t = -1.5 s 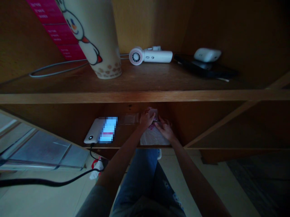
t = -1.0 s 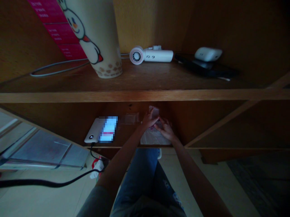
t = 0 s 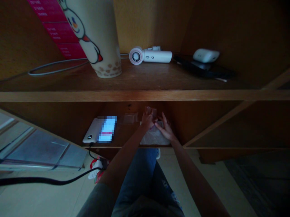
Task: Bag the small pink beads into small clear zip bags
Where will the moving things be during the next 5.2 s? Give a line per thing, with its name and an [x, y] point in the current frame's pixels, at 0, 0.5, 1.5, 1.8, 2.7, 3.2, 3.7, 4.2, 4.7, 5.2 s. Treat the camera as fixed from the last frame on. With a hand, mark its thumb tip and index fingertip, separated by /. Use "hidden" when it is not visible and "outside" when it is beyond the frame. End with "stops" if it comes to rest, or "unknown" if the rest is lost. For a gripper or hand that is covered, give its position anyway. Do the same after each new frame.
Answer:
small clear zip bag: hidden hidden [130, 119] [130, 118] [140, 125] [140, 127] [142, 128] [143, 129] [141, 129] [140, 129]
left hand: [157, 119]/[153, 109] [154, 115]/[146, 105] [133, 121]/[132, 114] [133, 114]/[134, 115] [146, 125]/[146, 127] [145, 127]/[146, 128] [145, 127]/[146, 127] [145, 128]/[146, 127] [144, 126]/[145, 125] [144, 125]/[144, 126]
right hand: [156, 124]/[163, 112] [158, 122]/[158, 116] [166, 118]/[163, 117] [160, 122]/[159, 121] [156, 125]/[156, 125] [158, 124]/[157, 125] [158, 125]/[156, 124] [156, 127]/[154, 127] [151, 129]/[148, 129] [153, 131]/[151, 130]

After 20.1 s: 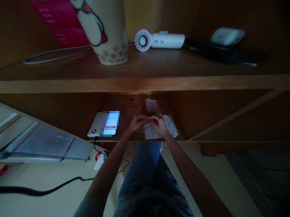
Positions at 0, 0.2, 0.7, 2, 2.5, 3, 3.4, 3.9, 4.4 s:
small clear zip bag: [145, 124] [146, 122] [143, 113] [151, 105] stops
small clear zip bag: hidden hidden hidden [136, 111] [137, 111] [146, 115] [151, 116] [150, 117] [150, 119]
left hand: [147, 119]/[148, 120] [145, 117]/[148, 119] [142, 113]/[138, 109] [140, 106]/[138, 102] [142, 117]/[140, 108] [148, 122]/[147, 112] [154, 123]/[152, 113] [154, 124]/[152, 112] [152, 124]/[151, 115]
right hand: [150, 119]/[149, 120] [152, 118]/[151, 120] [162, 113]/[160, 111] [167, 112]/[165, 112] [167, 112]/[165, 112] [166, 112]/[163, 113] [152, 118]/[153, 119] [154, 117]/[154, 118] [165, 112]/[163, 111]

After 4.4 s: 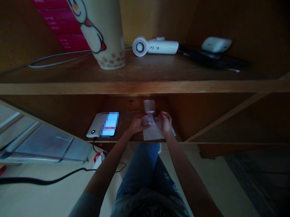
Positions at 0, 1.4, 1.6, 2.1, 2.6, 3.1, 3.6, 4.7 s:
right hand: [162, 114]/[161, 113] [158, 120]/[157, 120] [156, 119]/[155, 120] [155, 120]/[154, 120] [154, 123]/[152, 123] [154, 123]/[152, 123] [155, 120]/[154, 121] [154, 123]/[152, 122]

